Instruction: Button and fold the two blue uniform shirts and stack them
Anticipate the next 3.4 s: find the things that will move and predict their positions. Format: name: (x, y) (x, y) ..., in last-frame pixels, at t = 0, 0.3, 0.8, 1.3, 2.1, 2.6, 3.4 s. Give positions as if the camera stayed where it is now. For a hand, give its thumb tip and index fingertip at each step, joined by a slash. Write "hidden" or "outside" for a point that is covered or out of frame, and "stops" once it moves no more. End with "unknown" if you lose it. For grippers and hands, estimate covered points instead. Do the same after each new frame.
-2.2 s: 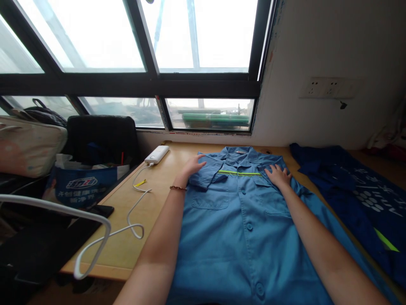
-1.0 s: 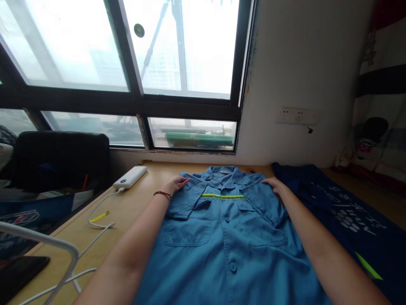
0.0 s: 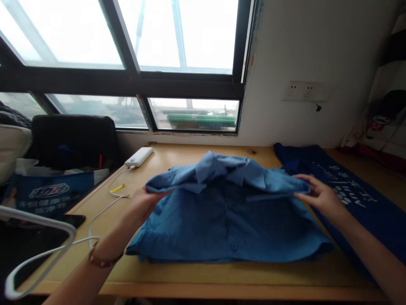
light blue uniform shirt with neon stripe: (228, 208) (226, 214) (230, 223) (229, 225) (228, 229) (229, 223) (228, 224)
left hand: (170, 192)/(169, 183) (155, 237)/(159, 225) (141, 236)/(148, 228) (193, 253)/(196, 229) (207, 255)/(208, 220) (217, 252)/(217, 224) (152, 253)/(154, 232)
right hand: (294, 195)/(293, 178) (301, 240)/(286, 219) (318, 247)/(307, 225) (283, 252)/(279, 226) (268, 268)/(260, 235) (238, 259)/(243, 228) (300, 260)/(297, 241)

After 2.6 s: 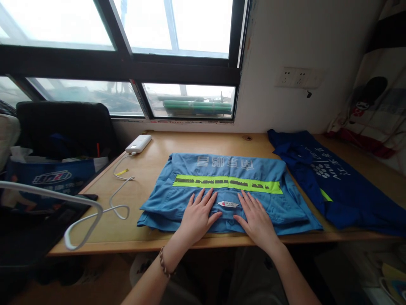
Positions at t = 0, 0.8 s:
left hand: (219, 212)/(218, 193) (165, 216)/(164, 202)
right hand: (236, 216)/(239, 195) (284, 215)/(283, 204)

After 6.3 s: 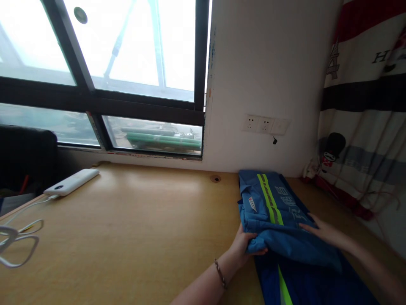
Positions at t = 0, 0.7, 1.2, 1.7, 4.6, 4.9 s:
light blue uniform shirt with neon stripe: (278, 213) (308, 249) (301, 251) (295, 275) hidden hidden
left hand: (260, 236)/(250, 220) (300, 287)/(264, 238) outside/(223, 296) (142, 283)/(148, 278) (125, 259)/(150, 251) (124, 256)/(143, 232)

